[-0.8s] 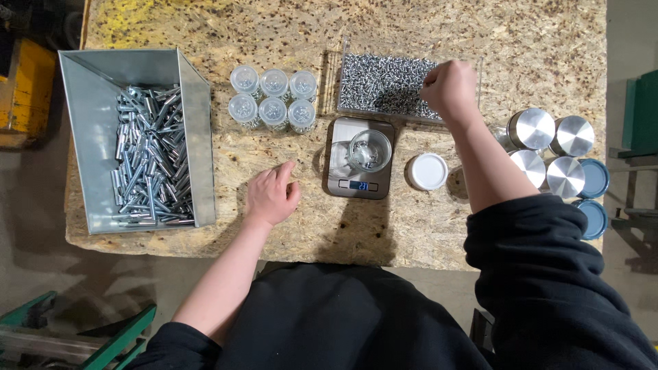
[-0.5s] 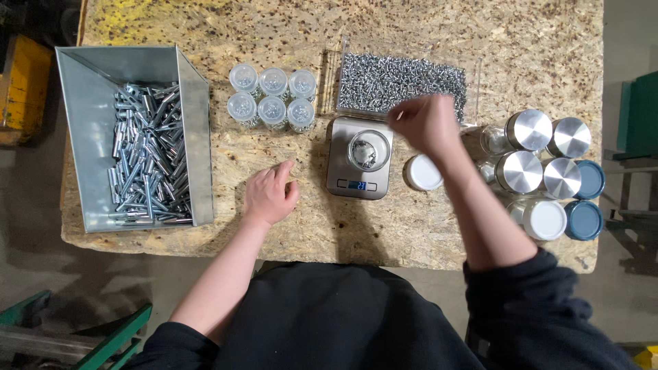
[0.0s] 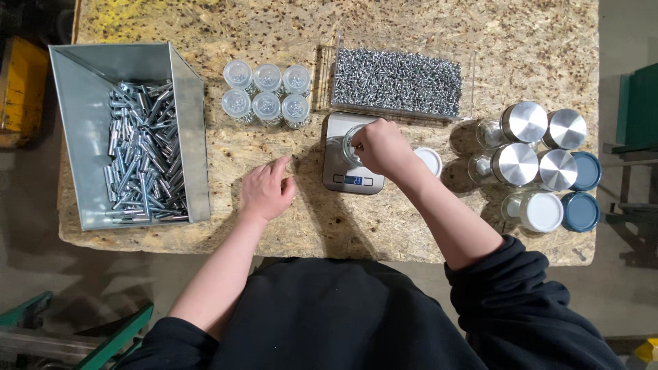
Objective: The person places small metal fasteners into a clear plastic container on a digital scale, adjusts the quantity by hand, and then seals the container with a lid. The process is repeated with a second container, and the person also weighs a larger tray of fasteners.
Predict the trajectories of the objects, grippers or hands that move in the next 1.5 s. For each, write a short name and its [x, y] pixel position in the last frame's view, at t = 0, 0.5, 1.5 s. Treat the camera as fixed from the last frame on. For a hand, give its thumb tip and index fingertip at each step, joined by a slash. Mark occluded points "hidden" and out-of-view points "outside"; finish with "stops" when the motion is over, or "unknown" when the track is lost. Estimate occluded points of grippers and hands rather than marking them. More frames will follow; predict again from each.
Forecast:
right hand: [359, 154]/[356, 153] [359, 156]/[356, 154] [366, 96]/[365, 70]

